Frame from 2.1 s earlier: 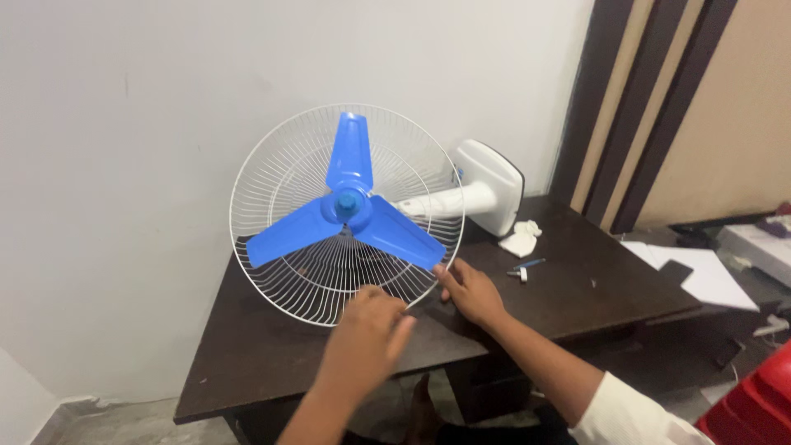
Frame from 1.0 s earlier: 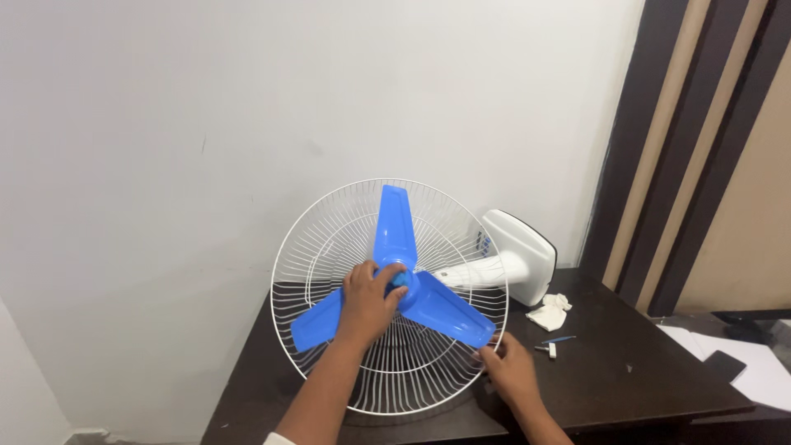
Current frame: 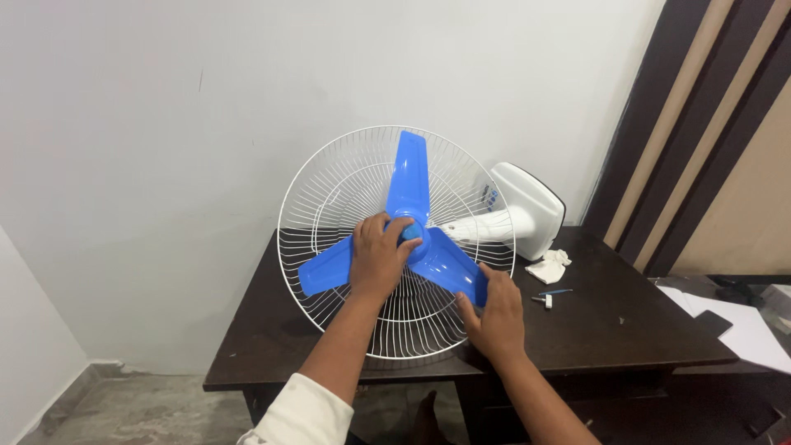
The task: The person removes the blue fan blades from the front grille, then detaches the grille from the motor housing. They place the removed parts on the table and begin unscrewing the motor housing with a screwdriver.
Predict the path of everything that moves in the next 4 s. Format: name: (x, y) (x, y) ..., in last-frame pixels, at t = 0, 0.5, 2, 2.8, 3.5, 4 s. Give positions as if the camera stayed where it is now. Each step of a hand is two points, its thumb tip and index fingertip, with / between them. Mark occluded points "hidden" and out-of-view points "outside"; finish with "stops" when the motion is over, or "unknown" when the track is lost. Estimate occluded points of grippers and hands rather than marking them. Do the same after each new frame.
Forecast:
right hand: (460, 295)/(482, 267) (462, 295)/(484, 264) (462, 292)/(483, 257) (462, 292)/(482, 258) (465, 276)/(482, 270) (459, 277)/(482, 270)

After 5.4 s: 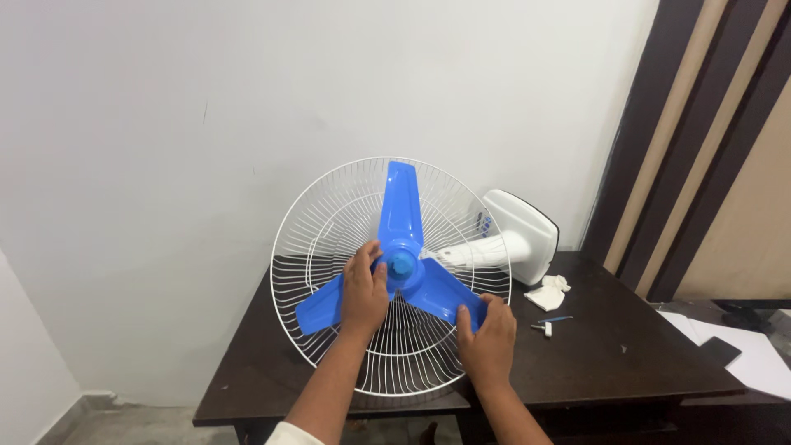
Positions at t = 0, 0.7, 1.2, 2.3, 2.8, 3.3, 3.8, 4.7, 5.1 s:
left hand: (390, 260)/(378, 237) (416, 272)/(381, 241) (412, 272)/(375, 236) (395, 257)/(385, 234) (412, 275)/(398, 246) (408, 266)/(397, 251) (386, 265)/(389, 243) (390, 265)/(397, 247) (393, 264)/(389, 239)

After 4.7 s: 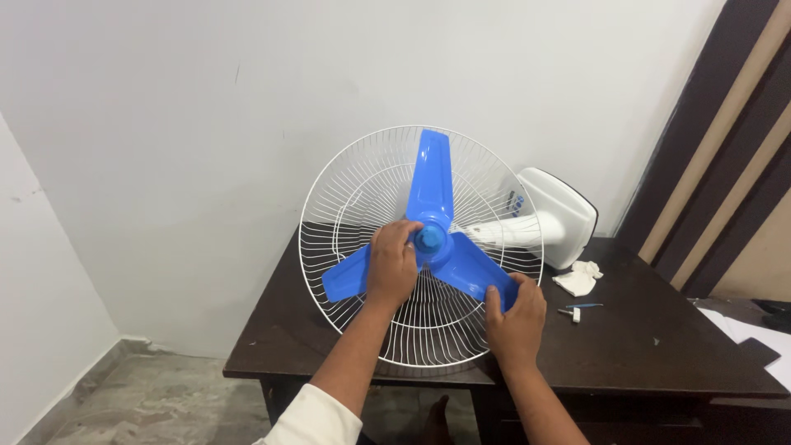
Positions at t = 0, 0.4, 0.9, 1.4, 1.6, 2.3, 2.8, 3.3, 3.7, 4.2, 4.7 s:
left hand: (411, 241)/(419, 223) (414, 240)/(411, 215) (429, 239)/(414, 219) (416, 234)/(405, 213) (428, 240)/(403, 217) (438, 243)/(413, 220) (430, 243)/(417, 207) (442, 253)/(429, 223) (426, 251)/(412, 214) (442, 251)/(419, 219) (433, 246)/(424, 216)
right hand: (491, 286)/(511, 276) (491, 287)/(510, 276) (488, 288)/(507, 276) (488, 288)/(508, 275) (488, 286)/(507, 275) (489, 284)/(508, 270) (498, 274)/(503, 287) (493, 275)/(503, 261) (480, 283)/(503, 255) (473, 269)/(499, 255) (475, 267)/(499, 256)

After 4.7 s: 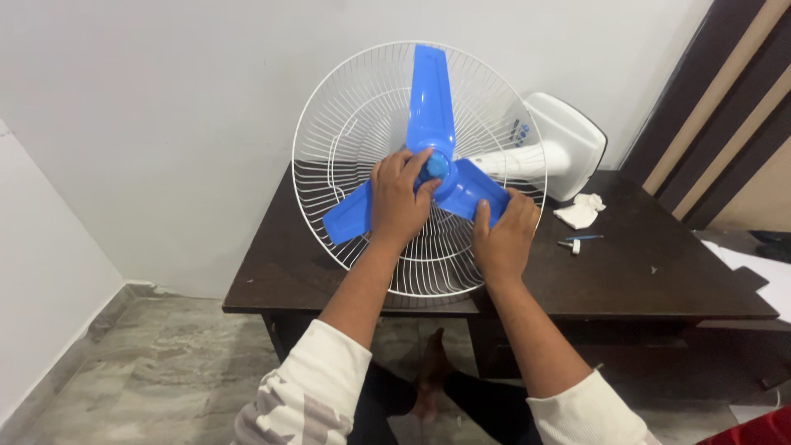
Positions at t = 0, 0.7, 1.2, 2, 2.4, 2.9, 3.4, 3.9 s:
left hand: (437, 180)/(428, 148) (444, 177)/(428, 145) (435, 175)/(430, 139) (434, 175)/(445, 146) (433, 179)/(418, 140) (447, 180)/(430, 149) (456, 181)/(426, 153) (427, 170)/(425, 146)

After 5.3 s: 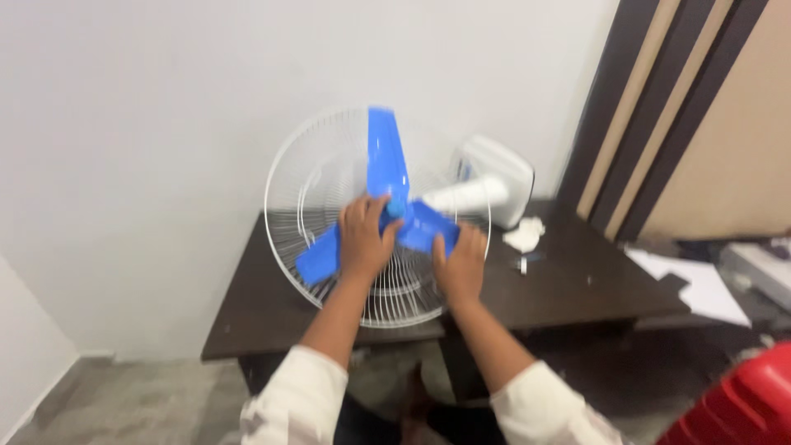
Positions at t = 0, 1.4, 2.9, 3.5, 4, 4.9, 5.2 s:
small blue blade cap nut: (395, 208) (424, 312) (428, 306) (430, 309) (428, 307) (424, 304) (421, 304)
left hand: (402, 221)/(388, 196) (380, 227)/(390, 207) (433, 317)/(428, 301) (432, 313)/(425, 298) (430, 311)/(421, 299) (425, 310)/(419, 296) (426, 308)/(420, 286)
right hand: (438, 235)/(459, 223) (439, 242)/(459, 230) (418, 263)/(447, 240) (417, 262)/(449, 240) (415, 260)/(451, 227) (417, 258)/(444, 241) (413, 263)/(452, 235)

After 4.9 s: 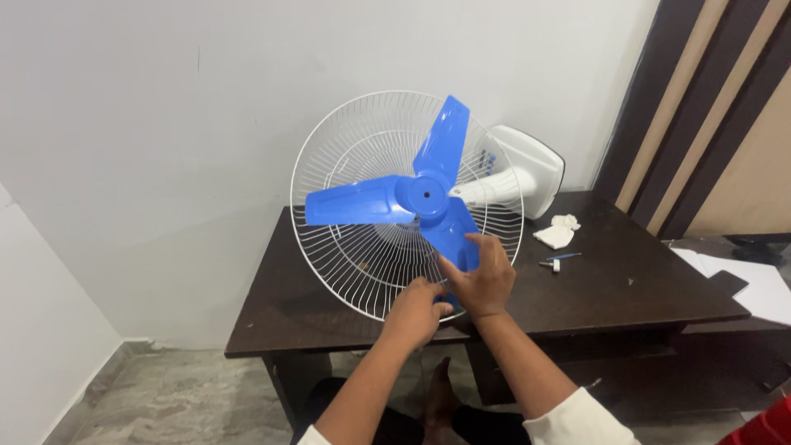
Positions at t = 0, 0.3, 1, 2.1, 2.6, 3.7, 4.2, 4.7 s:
blue three-blade fan propeller: (425, 197) (424, 208) (429, 202) (484, 216) (730, 184) (613, 227) stops
small blue blade cap nut: (449, 303) (445, 303) (445, 303) (442, 312) (448, 306) (531, 321) (645, 300) (647, 258)
left hand: (449, 310)/(444, 295) (450, 307)/(444, 284) (446, 313)/(437, 294) (445, 318)/(442, 298) (453, 316)/(444, 293) (538, 333)/(528, 293) (581, 341)/(572, 297) (324, 286)/(278, 274)
right hand: (441, 255)/(471, 238) (437, 261)/(479, 231) (445, 266)/(479, 236) (472, 262)/(507, 246) (678, 236)/(704, 244) (609, 296)/(588, 295) (638, 300)/(645, 291) (635, 255)/(672, 240)

